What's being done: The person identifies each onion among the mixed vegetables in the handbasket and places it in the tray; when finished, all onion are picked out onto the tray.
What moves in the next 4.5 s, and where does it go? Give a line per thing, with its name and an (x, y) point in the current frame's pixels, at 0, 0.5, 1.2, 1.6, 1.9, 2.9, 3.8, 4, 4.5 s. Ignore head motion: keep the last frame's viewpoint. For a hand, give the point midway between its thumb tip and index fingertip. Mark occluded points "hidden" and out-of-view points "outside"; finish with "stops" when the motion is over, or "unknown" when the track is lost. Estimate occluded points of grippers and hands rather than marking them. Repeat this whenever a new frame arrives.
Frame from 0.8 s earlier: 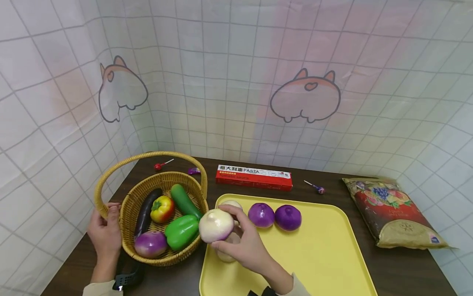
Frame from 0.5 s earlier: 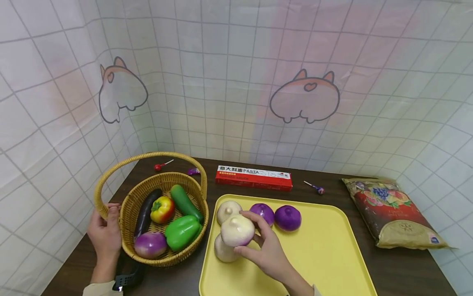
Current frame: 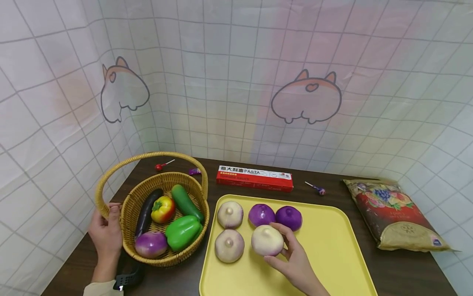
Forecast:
white and purple onion: (267, 241) (268, 248) (265, 250) (262, 249) (263, 247) stops
right hand: (265, 236) (267, 243) (264, 246) (264, 245) (265, 244) (252, 225) (161, 226) (145, 232) (142, 230)

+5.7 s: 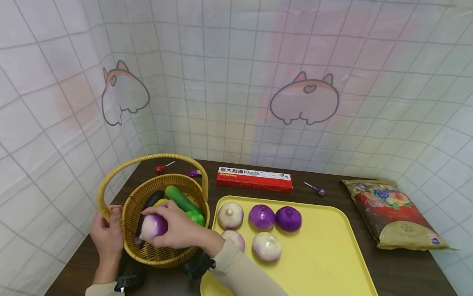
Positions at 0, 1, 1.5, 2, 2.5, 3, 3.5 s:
white and purple onion: (154, 228) (217, 232) (262, 237) (292, 244) (306, 245) (300, 250) (295, 249)
right hand: (150, 225) (212, 228) (260, 232) (292, 237) (304, 239) (298, 244) (295, 244)

